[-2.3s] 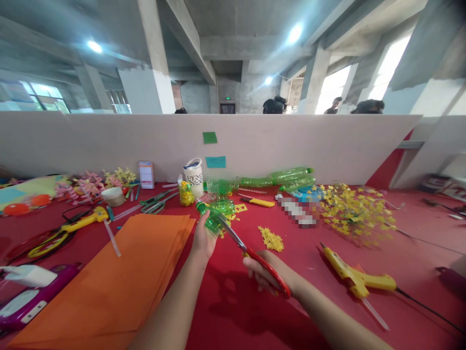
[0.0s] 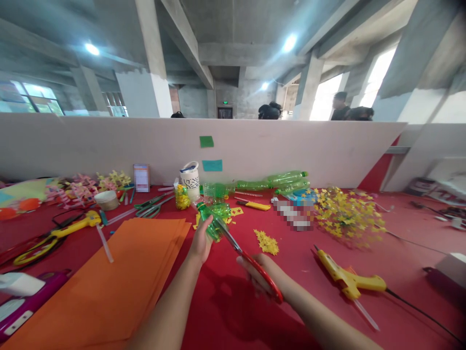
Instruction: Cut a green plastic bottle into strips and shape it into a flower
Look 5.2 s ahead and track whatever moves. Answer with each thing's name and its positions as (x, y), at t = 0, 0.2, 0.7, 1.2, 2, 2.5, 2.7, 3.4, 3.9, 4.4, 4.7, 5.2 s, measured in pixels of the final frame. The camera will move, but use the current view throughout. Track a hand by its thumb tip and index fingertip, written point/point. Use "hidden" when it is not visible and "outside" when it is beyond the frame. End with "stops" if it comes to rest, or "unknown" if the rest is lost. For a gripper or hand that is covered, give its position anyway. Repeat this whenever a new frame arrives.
green plastic bottle top: (210, 223) (210, 224) (216, 226) (213, 225) (218, 227) (222, 229) (222, 229) (226, 230) (225, 229) (213, 223) (205, 224) (212, 225)
left hand: (212, 217)/(211, 212) (211, 217)/(211, 212) (217, 219)/(217, 213) (212, 216)/(217, 213) (218, 219)/(222, 218) (221, 220)/(225, 219) (222, 222)/(226, 220) (226, 225)/(227, 219) (225, 223)/(226, 216) (210, 214)/(218, 213) (201, 215)/(205, 216) (211, 216)/(215, 215)
right hand: (236, 259)/(250, 281) (236, 258)/(249, 281) (239, 253)/(249, 279) (237, 257)/(249, 280) (240, 253)/(252, 279) (242, 249)/(248, 275) (242, 250)/(251, 276) (242, 247)/(249, 272) (241, 250)/(251, 273) (239, 256)/(248, 278) (238, 271)/(257, 273) (241, 255)/(251, 276)

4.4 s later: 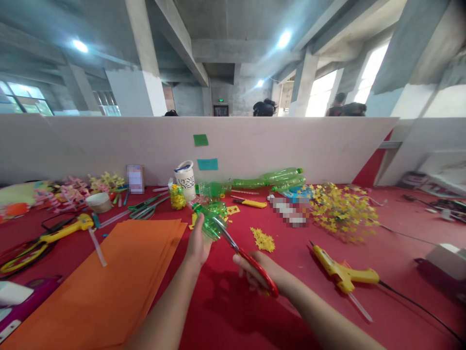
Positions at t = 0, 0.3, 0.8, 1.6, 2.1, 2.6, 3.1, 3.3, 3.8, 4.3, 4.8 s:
left hand: (205, 214)/(213, 213) (196, 215)/(200, 216) (207, 216)/(210, 215) (208, 217)/(212, 217) (208, 217)/(212, 216) (211, 218)/(210, 210) (209, 218)/(209, 212) (212, 219)/(211, 212) (215, 221)/(211, 212) (209, 216)/(216, 215) (209, 216)/(216, 213)
right hand: (234, 256)/(244, 277) (234, 270)/(253, 272) (237, 255)/(247, 274) (237, 255)/(246, 277) (233, 255)/(247, 279) (235, 253)/(244, 274) (233, 255)/(246, 278) (235, 252)/(244, 275) stops

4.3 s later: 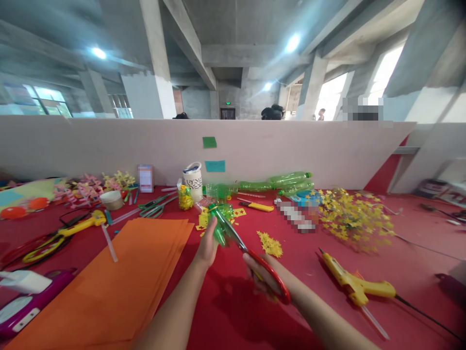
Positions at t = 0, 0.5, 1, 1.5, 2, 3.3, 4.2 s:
green plastic bottle top: (220, 227) (222, 227) (226, 230) (225, 229) (225, 229) (206, 223) (212, 225)
left hand: (216, 217)/(223, 217) (217, 217)/(223, 214) (223, 222)/(227, 218) (222, 222)/(225, 219) (224, 221)/(228, 215) (203, 216)/(206, 214) (211, 217)/(216, 215)
right hand: (246, 252)/(251, 278) (242, 253)/(254, 279) (246, 249)/(253, 275) (244, 254)/(256, 276) (245, 252)/(251, 276) (245, 269)/(258, 282) (243, 263)/(252, 280)

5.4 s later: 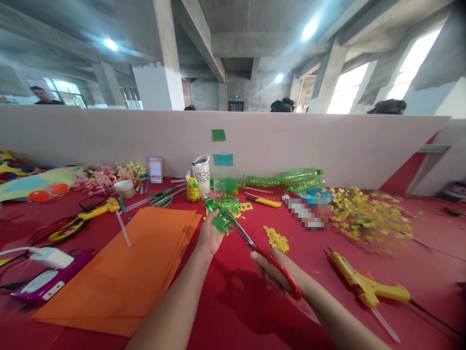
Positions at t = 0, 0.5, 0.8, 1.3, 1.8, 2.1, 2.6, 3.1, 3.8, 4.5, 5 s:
green plastic bottle top: (218, 217) (218, 215) (222, 216) (221, 217) (227, 219) (224, 219) (231, 222) (235, 224) (234, 225) (236, 226) (223, 218)
left hand: (219, 211)/(224, 209) (217, 210)/(222, 208) (224, 211)/(227, 208) (220, 209)/(226, 208) (224, 210)/(232, 211) (223, 209)/(231, 211) (230, 213)/(235, 213) (234, 215)/(239, 215) (234, 216)/(242, 219) (234, 216)/(242, 216) (218, 210)/(224, 209)

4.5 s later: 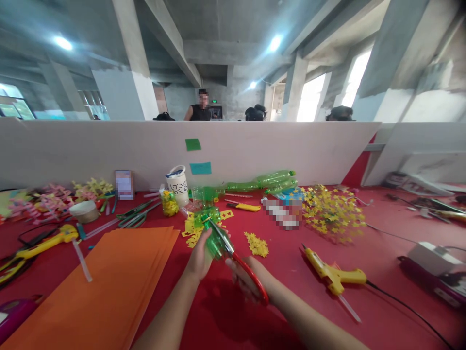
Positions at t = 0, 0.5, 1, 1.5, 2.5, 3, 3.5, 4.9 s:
green plastic bottle top: (214, 239) (201, 232) (196, 233) (194, 234) (204, 238) (203, 237) (203, 238) (204, 232)
red-handled scissors: (237, 259) (235, 260) (230, 258) (242, 242) (277, 211) (309, 211) (302, 209) (244, 253)
yellow artificial flower bouquet: (332, 211) (332, 211) (332, 211) (332, 211) (332, 211) (340, 212) (364, 218) (345, 206)
left hand: (212, 229)/(220, 227) (195, 225)/(202, 222) (190, 229)/(196, 225) (189, 228)/(196, 224) (200, 229)/(207, 226) (200, 228)/(207, 225) (199, 228)/(206, 225) (201, 225)/(207, 221)
right hand: (226, 261)/(237, 282) (229, 269)/(245, 274) (231, 278)/(235, 277) (240, 249)/(236, 254) (273, 206)/(269, 211) (308, 198)/(304, 198) (295, 194)/(290, 194) (239, 256)/(245, 279)

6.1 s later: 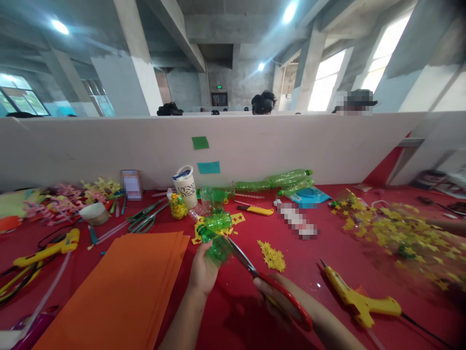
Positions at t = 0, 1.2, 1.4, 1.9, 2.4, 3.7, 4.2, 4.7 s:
red-handled scissors: (260, 276) (259, 278) (257, 284) stops
left hand: (214, 241)/(218, 236) (216, 242)/(217, 238) (216, 240)/(217, 237) (219, 241)/(219, 238) (219, 241)/(217, 236) (223, 246)/(220, 237) stops

